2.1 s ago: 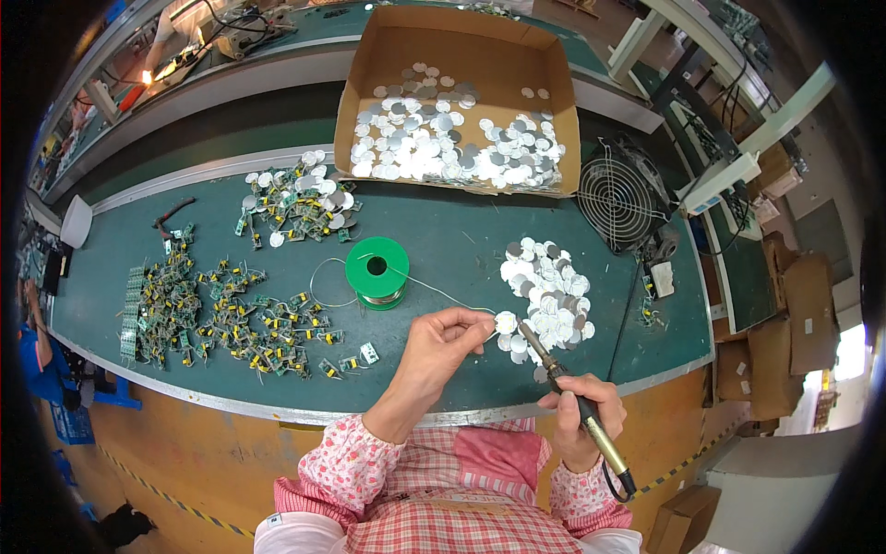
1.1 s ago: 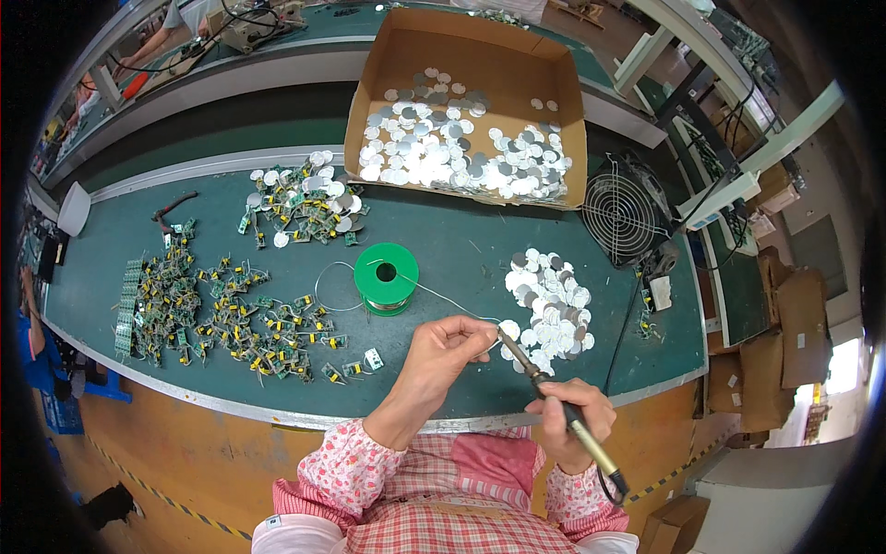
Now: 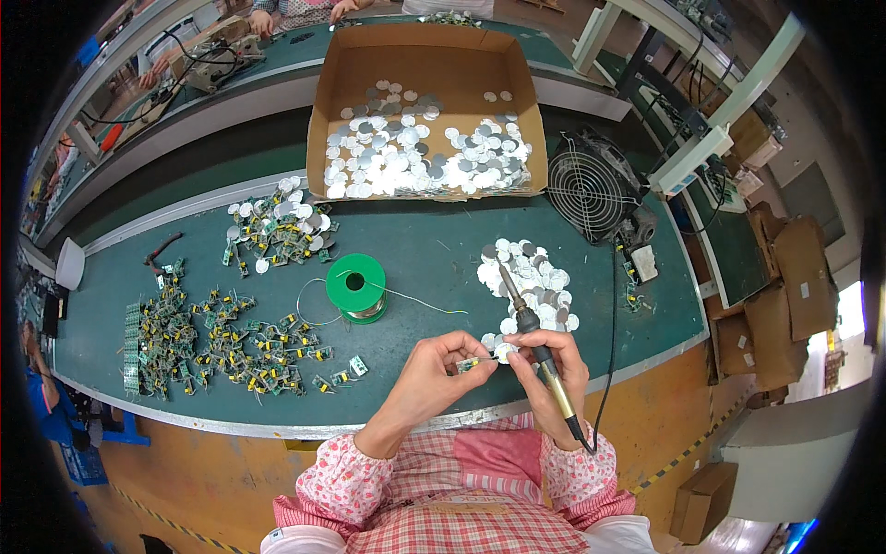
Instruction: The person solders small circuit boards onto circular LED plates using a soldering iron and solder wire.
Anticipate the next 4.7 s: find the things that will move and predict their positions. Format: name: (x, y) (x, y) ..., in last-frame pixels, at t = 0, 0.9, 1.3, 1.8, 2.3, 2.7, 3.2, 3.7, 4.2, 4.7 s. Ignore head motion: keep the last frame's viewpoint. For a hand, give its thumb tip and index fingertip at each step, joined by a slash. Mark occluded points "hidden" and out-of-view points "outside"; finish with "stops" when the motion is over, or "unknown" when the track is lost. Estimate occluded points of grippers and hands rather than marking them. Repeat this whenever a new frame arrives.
soldering iron: (545, 363) (542, 357) (539, 357) (562, 382) (548, 386) (561, 391) (574, 370) (550, 361) (518, 366) (542, 362)
small green circuit board: (467, 364) (465, 366) (465, 364) (440, 331) (441, 331) (441, 333) (293, 234) hidden hidden hidden
round white LED plate: (505, 353) (502, 355) (501, 355) (473, 308) (474, 305) (474, 309) (291, 216) hidden hidden hidden
small green circuit board: (357, 366) (357, 366) (357, 366) (357, 366) (357, 366) (357, 366) (357, 366) (413, 364) (471, 359) (493, 366)
left hand: (490, 366)/(485, 361) (486, 368)/(488, 362) (488, 364)/(489, 359) (466, 321)/(468, 320) (467, 320)/(468, 319) (466, 324)/(470, 322) (313, 238)/(294, 222) (382, 371)/(374, 355) (464, 370)/(465, 352) (482, 371)/(481, 362)
right hand: (513, 353)/(526, 335) (509, 357)/(519, 337) (507, 355)/(516, 336) (561, 369)/(562, 364) (540, 373)/(544, 369) (553, 380)/(557, 374) (579, 363)/(575, 358) (542, 354)/(538, 342) (482, 367)/(500, 347) (507, 361)/(524, 345)

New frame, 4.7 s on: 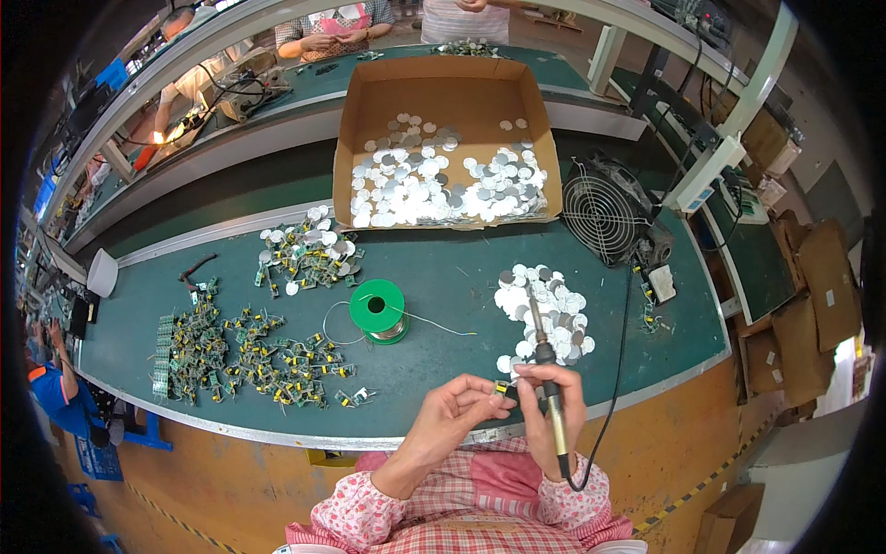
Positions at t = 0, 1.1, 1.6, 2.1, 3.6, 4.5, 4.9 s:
soldering iron: (551, 385) (560, 355) (536, 338) (552, 375) (564, 380) (552, 409) (541, 417)
small green circuit board: (504, 389) (489, 397) (472, 380) (485, 392) (471, 371) (458, 354) (460, 352)
round white LED plate: hidden hidden hidden (514, 378) (499, 364) (493, 343) (492, 346)
left hand: (493, 394)/(494, 385) (494, 399)/(490, 393) (473, 374)/(473, 373) (489, 386)/(487, 383) (484, 368)/(487, 364) (476, 345)/(481, 344) (476, 348)/(480, 347)
right hand: (517, 384)/(533, 369) (543, 356)/(547, 347) (519, 328)/(523, 319) (517, 379)/(534, 363) (538, 380)/(548, 354) (533, 394)/(532, 381) (528, 402)/(529, 385)

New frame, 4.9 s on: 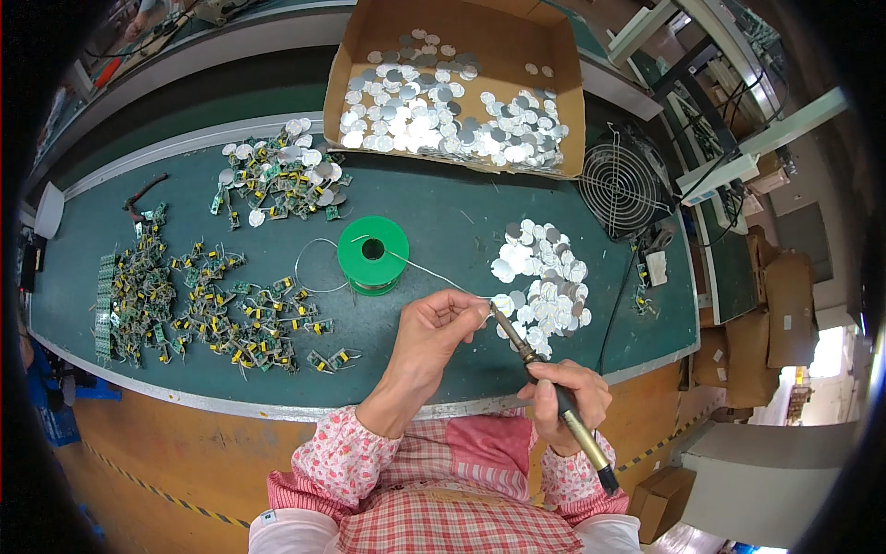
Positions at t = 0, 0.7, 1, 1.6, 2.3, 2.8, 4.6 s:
soldering iron: (556, 393) (566, 347) (570, 349) (570, 350) (579, 386) (565, 380) (598, 375)
small green circuit board: (465, 310) (495, 348) (492, 356) (485, 356) (458, 315) (454, 310) hidden
round white LED plate: (501, 306) (525, 343) (530, 346) (528, 343) (494, 296) (491, 289) hidden
left hand: (484, 307)/(487, 305) (507, 351)/(507, 350) (513, 357)/(510, 350) (507, 355)/(507, 345) (485, 310)/(485, 305) (481, 302)/(483, 300) unknown
right hand: (543, 375)/(546, 357) (532, 346)/(553, 326) (538, 350)/(557, 331) (537, 346)/(555, 328) (568, 369)/(567, 356) (556, 366)/(552, 358) (604, 374)/(598, 363)

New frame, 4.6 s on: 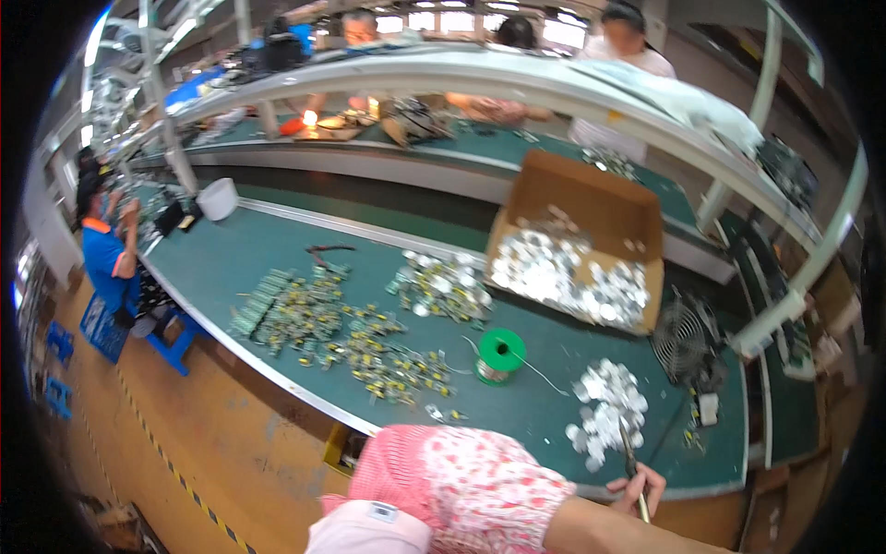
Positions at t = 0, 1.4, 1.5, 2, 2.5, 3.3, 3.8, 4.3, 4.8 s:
soldering iron: (634, 474) (601, 457) (576, 455) (576, 457) (578, 384) (607, 455) (608, 448) stops
small green circuit board: (455, 415) (454, 410) (479, 414) (549, 438) (525, 431) (557, 445) (558, 437) (555, 437) (547, 424)
round white LED plate: hidden hidden hidden hidden (566, 380) (572, 445) (572, 443) (571, 445) (569, 424)
right hand: (638, 472)/(636, 465) (591, 440)/(587, 434) (552, 443)/(564, 433) (547, 446)/(564, 442) (568, 388)/(573, 377) (571, 449)/(592, 439) (572, 446)/(591, 438) (570, 451)/(590, 441) (592, 443)/(605, 425)

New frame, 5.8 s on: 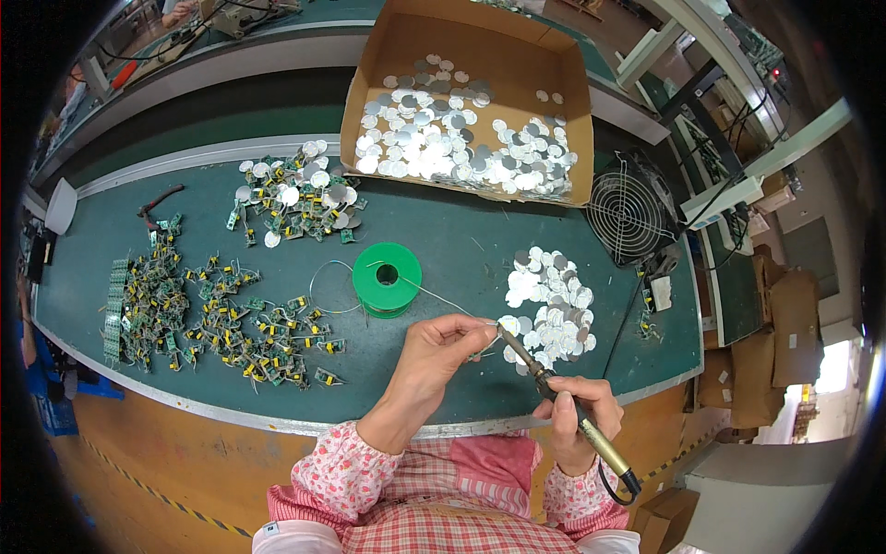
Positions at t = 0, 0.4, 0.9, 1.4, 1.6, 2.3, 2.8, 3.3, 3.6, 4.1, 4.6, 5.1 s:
soldering iron: (568, 406) (563, 415) (580, 396) (571, 367) (572, 373) (569, 372) (583, 403) (567, 402) (564, 405) (585, 393) (571, 352) (548, 335)
small green circuit board: (475, 353) (473, 359) (478, 363) (485, 371) (483, 375) (481, 375) (457, 337) (455, 334) (455, 336) (459, 366) hidden hidden
round white LED plate: (508, 327) (505, 334) (508, 340) (525, 363) (526, 369) (525, 369) (493, 317) (494, 311) (493, 314) (500, 344) hidden hidden
small green circuit board: (327, 375) (327, 375) (327, 375) (327, 375) (327, 375) (327, 375) (327, 375) (327, 375) (327, 375) (327, 375) (327, 375) (399, 377)
left hand: (491, 330)/(494, 325) (486, 337)/(490, 332) (490, 341)/(495, 337) (510, 377)/(509, 373) (508, 379)/(507, 377) (501, 380)/(501, 370) (486, 331)/(487, 330) (486, 326)/(487, 324) (487, 326)/(488, 325) (482, 353)/(482, 350) (305, 286)/(291, 261) (374, 389)/(376, 375)
right hand: (562, 392)/(558, 379) (549, 403)/(550, 390) (555, 383)/(560, 368) (539, 367)/(554, 349) (539, 372)/(554, 357) (538, 373)/(549, 360) (574, 394)/(576, 382) (555, 391)/(561, 383) (551, 393)/(557, 385) (579, 381)/(578, 369) (552, 334)/(555, 324) (526, 325)/(530, 313)

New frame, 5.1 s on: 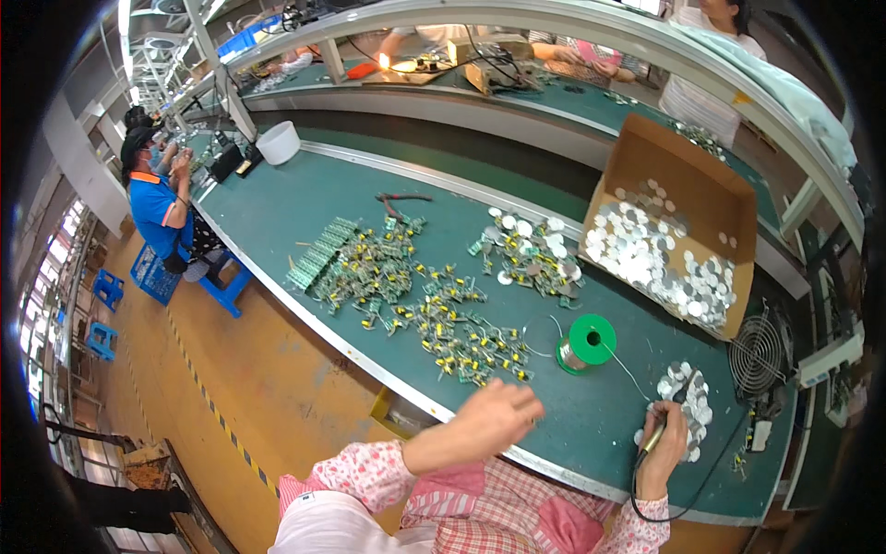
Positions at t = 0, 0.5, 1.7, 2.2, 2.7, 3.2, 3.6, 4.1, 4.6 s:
soldering iron: (660, 424) (643, 455) (646, 422) (661, 454) (663, 452) (675, 451) (662, 474) (655, 471) (665, 474)
small green circuit board: (554, 408) (602, 426) (589, 429) (597, 437) (597, 434) (602, 408) (604, 393) (603, 394) (599, 399)
round white LED plate: hidden hidden (621, 419) (623, 444) (624, 444) (631, 415) (635, 398) (634, 402) (629, 406)
left hand: (519, 414)/(528, 403) (599, 433)/(602, 416) (597, 430)/(599, 428) (612, 441)/(611, 435) (609, 441)/(613, 439) (619, 415)/(622, 412) (623, 396)/(624, 396) (620, 398)/(623, 397) (618, 402)/(619, 402)
right hand: (648, 411)/(654, 400) (615, 443)/(631, 441) (619, 422)/(637, 411) (630, 442)/(651, 440) (632, 442)/(650, 440) (660, 444)/(674, 430) (655, 458)/(664, 451) (647, 454)/(656, 447) (657, 464)/(665, 456)

